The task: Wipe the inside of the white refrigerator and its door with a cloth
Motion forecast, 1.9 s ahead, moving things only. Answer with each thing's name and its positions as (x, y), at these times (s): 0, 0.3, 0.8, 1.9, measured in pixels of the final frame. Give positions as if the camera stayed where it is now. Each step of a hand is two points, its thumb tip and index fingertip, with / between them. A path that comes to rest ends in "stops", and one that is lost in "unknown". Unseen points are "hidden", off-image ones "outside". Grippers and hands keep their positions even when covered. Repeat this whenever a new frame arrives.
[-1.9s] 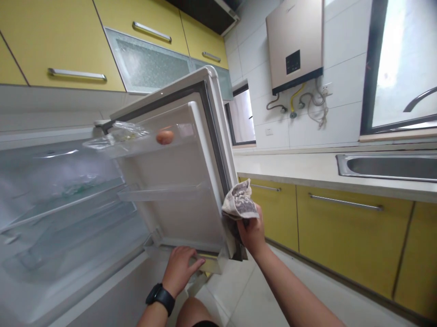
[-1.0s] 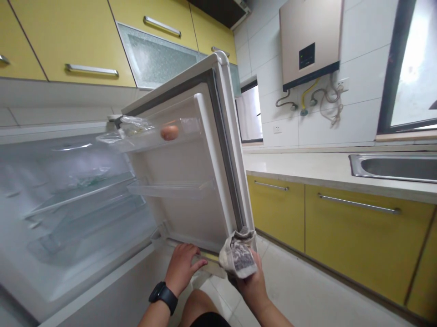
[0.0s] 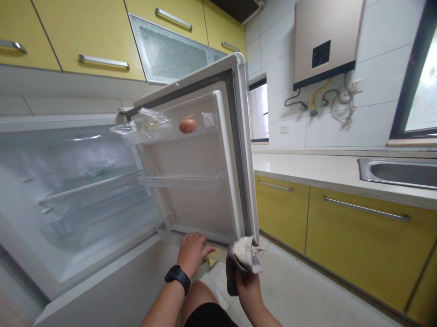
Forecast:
grey and cream cloth: (243, 258) (242, 239) (226, 161) (214, 95)
right hand: (237, 267)/(238, 254) (237, 247)/(244, 234) (227, 175)/(231, 161) (223, 101)/(228, 84)

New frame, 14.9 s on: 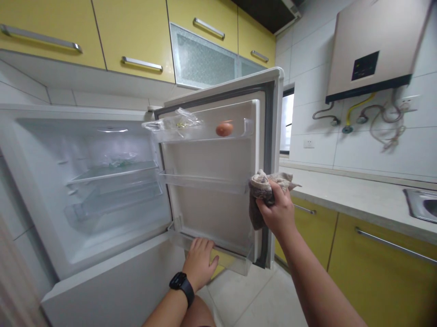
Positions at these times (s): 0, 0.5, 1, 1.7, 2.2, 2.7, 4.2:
grey and cream cloth: (266, 192) (265, 185) (235, 203) (239, 207) (232, 203) (235, 203) (179, 194)
left hand: (217, 257)/(216, 250) (222, 252)/(218, 248) (220, 254)/(218, 245) (213, 260)/(219, 239) (202, 243)/(205, 235) (196, 238)/(195, 234) (194, 238)/(196, 240)
right hand: (260, 196)/(263, 180) (261, 182)/(269, 174) (237, 201)/(249, 198) (246, 194)/(242, 193) (237, 191)/(232, 191) (240, 191)/(234, 191) (188, 183)/(183, 182)

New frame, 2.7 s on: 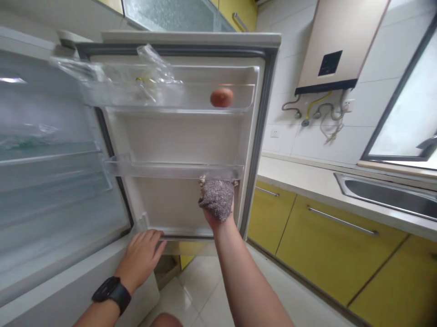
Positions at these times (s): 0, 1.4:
grey and cream cloth: (218, 195) (138, 186)
white refrigerator door: (183, 150) (192, 147)
right hand: (224, 180)/(217, 180) (152, 170)/(143, 170)

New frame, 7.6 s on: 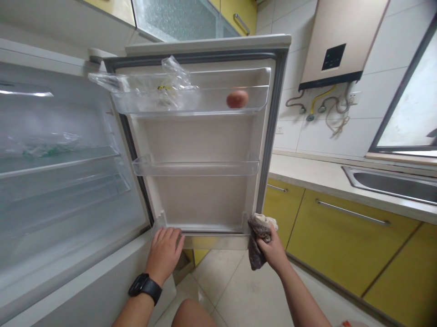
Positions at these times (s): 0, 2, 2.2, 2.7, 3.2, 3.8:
grey and cream cloth: (260, 238) (117, 288) (121, 259) (136, 227) (145, 228) (159, 257)
white refrigerator door: (198, 150) hidden hidden (217, 166) stops
left hand: (183, 237)/(182, 235) (92, 281)/(114, 272) (102, 248)/(118, 243) (134, 214)/(130, 208) (143, 223)/(142, 219) (150, 247)/(157, 239)

